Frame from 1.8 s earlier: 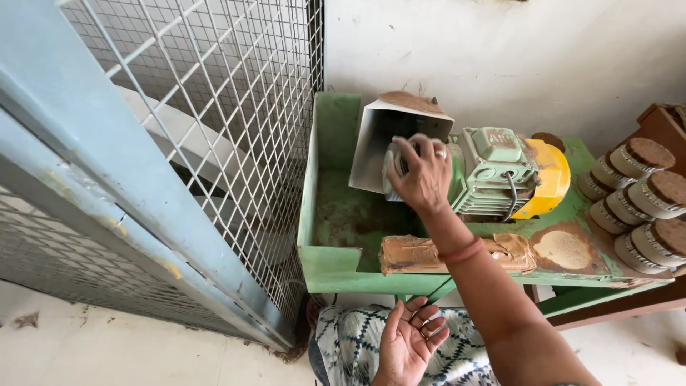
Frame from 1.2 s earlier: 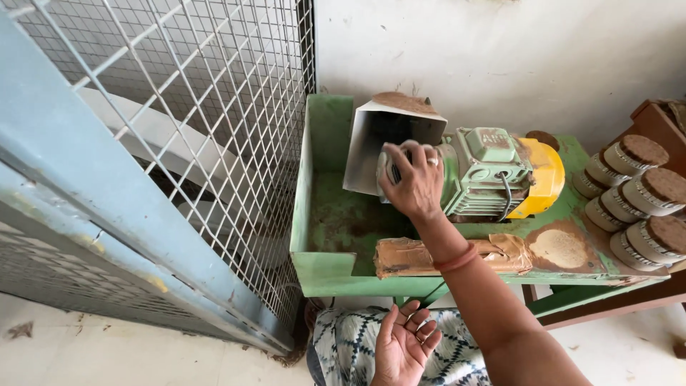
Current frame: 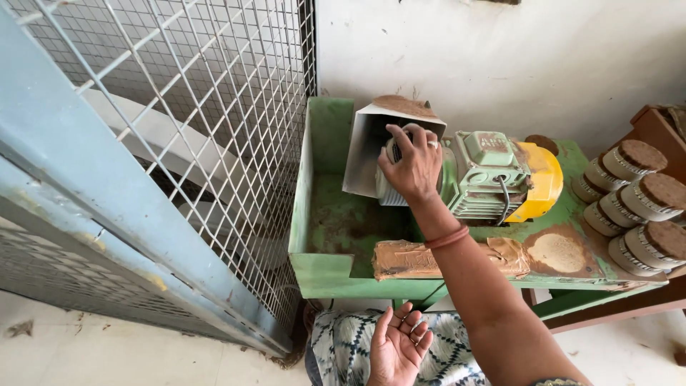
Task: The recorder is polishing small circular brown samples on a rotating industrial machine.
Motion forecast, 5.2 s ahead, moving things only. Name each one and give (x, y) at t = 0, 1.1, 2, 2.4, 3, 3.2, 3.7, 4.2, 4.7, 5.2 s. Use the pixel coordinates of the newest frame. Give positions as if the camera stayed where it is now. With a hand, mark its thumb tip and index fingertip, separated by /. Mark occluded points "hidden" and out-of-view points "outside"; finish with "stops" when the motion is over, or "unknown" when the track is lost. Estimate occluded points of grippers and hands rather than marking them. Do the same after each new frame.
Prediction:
brown round sample in metal ring holder: (405, 148) (404, 146) (407, 171) (396, 142) (410, 138) (425, 163) (408, 141) (401, 154) (399, 182) (397, 191)
right hand: (384, 154)/(389, 130) (382, 153)/(385, 129) (389, 176)/(391, 150) (375, 147)/(378, 122) (391, 147)/(395, 122) (403, 168)/(407, 143) (388, 150)/(391, 123) (381, 160)/(382, 135) (384, 187)/(383, 159) (380, 197)/(376, 169)

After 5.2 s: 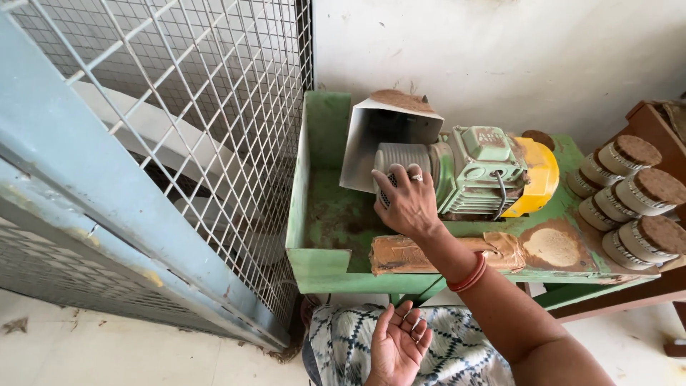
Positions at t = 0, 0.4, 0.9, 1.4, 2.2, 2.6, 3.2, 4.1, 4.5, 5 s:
brown round sample in metal ring holder: (397, 189) (403, 143) (401, 140) (407, 149) (397, 142) (411, 152) (401, 186) (409, 138) (397, 183) (413, 178)
right hand: (380, 196)/(376, 167) (383, 151)/(387, 124) (379, 150)/(382, 123) (384, 159)/(388, 132) (379, 148)/(382, 122) (387, 160)/(391, 133) (385, 191)/(385, 164) (387, 148)/(392, 122) (378, 187)/(378, 160) (393, 186)/(396, 158)

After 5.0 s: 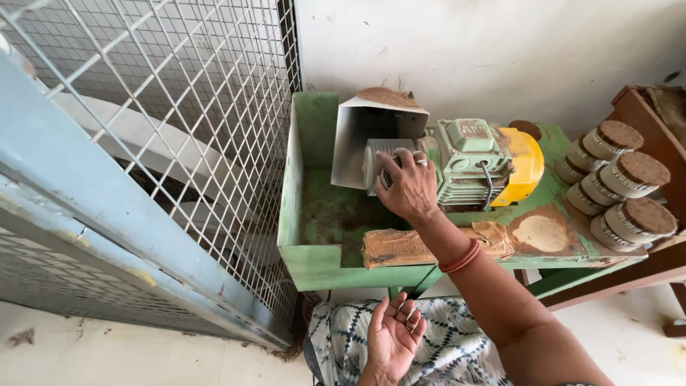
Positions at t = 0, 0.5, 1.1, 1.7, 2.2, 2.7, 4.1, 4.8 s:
brown round sample in metal ring holder: (398, 172) (400, 297) (558, 225) (548, 226) (557, 225) hidden (669, 219) (669, 219)
brown round sample in metal ring holder: (524, 131) (524, 131) (524, 131) (524, 131) (524, 131) (524, 131) (556, 231) (432, 197)
left hand: (385, 300)/(402, 297) (375, 293)/(403, 278) (388, 308)/(427, 292) (396, 311)/(430, 300) (393, 311)/(428, 301) (383, 310)/(423, 304) (391, 314)/(430, 311) (390, 319)/(427, 315)
right hand: (379, 180)/(381, 153) (427, 276)/(401, 262) (546, 227)/(572, 194) (539, 237)/(555, 201) (551, 230)/(565, 200) (652, 189)/outside (548, 244)/(592, 227) (426, 202)/(431, 181)

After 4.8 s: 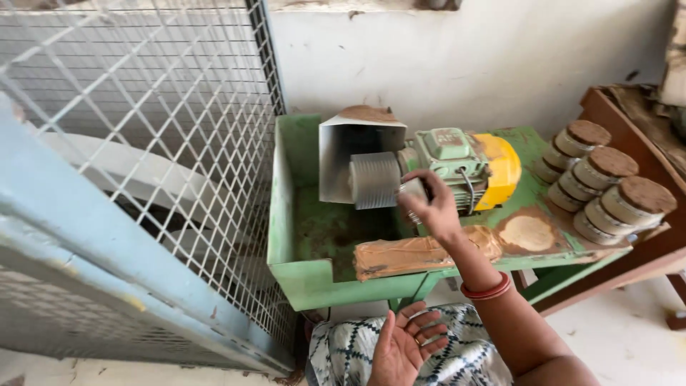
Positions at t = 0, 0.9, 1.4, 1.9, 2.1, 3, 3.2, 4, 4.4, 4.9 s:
brown round sample in metal ring holder: (416, 197) (373, 151) (380, 170) (377, 203) (376, 155) (369, 178) (375, 193) (373, 166) (386, 190) (373, 164)
left hand: (387, 313)/(420, 306) (374, 308)/(402, 302) stops
right hand: (408, 199)/(411, 180) (353, 161)/(356, 138) (361, 176)/(362, 155) (359, 204)/(357, 183) (356, 164)/(357, 143) (350, 182)/(350, 161) (358, 201)/(357, 179) (353, 174)/(354, 151) (368, 194)/(368, 171) (355, 173)/(356, 149)

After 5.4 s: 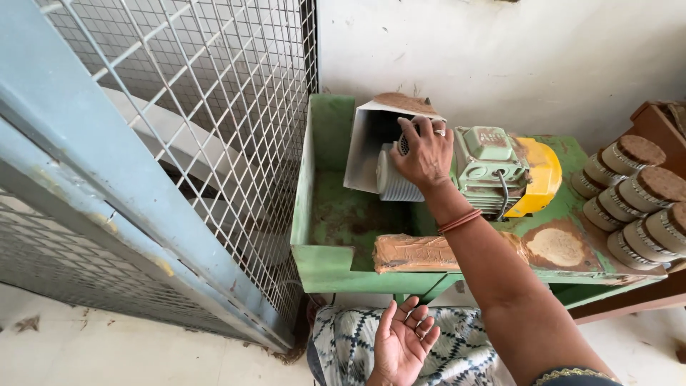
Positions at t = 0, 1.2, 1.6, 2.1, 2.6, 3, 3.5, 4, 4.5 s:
brown round sample in metal ring holder: (416, 140) (403, 145) (400, 191) (400, 157) (398, 145) (410, 170) (395, 185) (395, 153) (405, 136)
right hand: (395, 149)/(401, 122) (382, 155)/(384, 130) (383, 191)/(383, 167) (380, 164)/(384, 138) (379, 149)/(384, 124) (388, 174)/(391, 150) (377, 189)/(378, 164) (377, 161)/(380, 137) (383, 144)/(388, 120)

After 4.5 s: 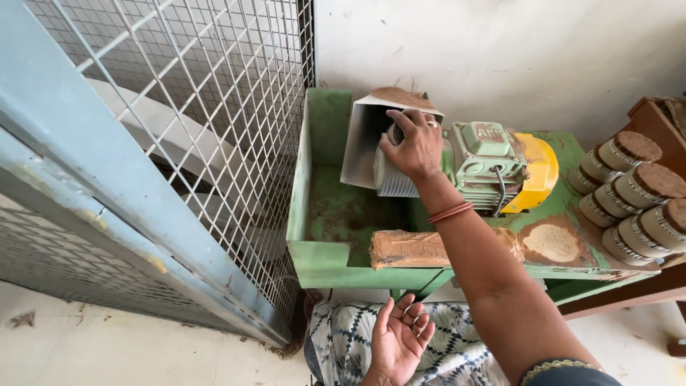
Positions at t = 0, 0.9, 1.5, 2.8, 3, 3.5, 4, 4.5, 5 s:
brown round sample in metal ring holder: (407, 131) (420, 173) (411, 163) (411, 166) (405, 188) (401, 180) (396, 157) (407, 132) (406, 163)
right hand: (384, 139)/(389, 115) (400, 179)/(404, 153) (390, 170)/(392, 146) (391, 172)/(394, 146) (387, 191)/(387, 165) (381, 187)/(380, 161) (374, 164)/(376, 137) (388, 140)/(393, 114) (385, 170)/(387, 143)

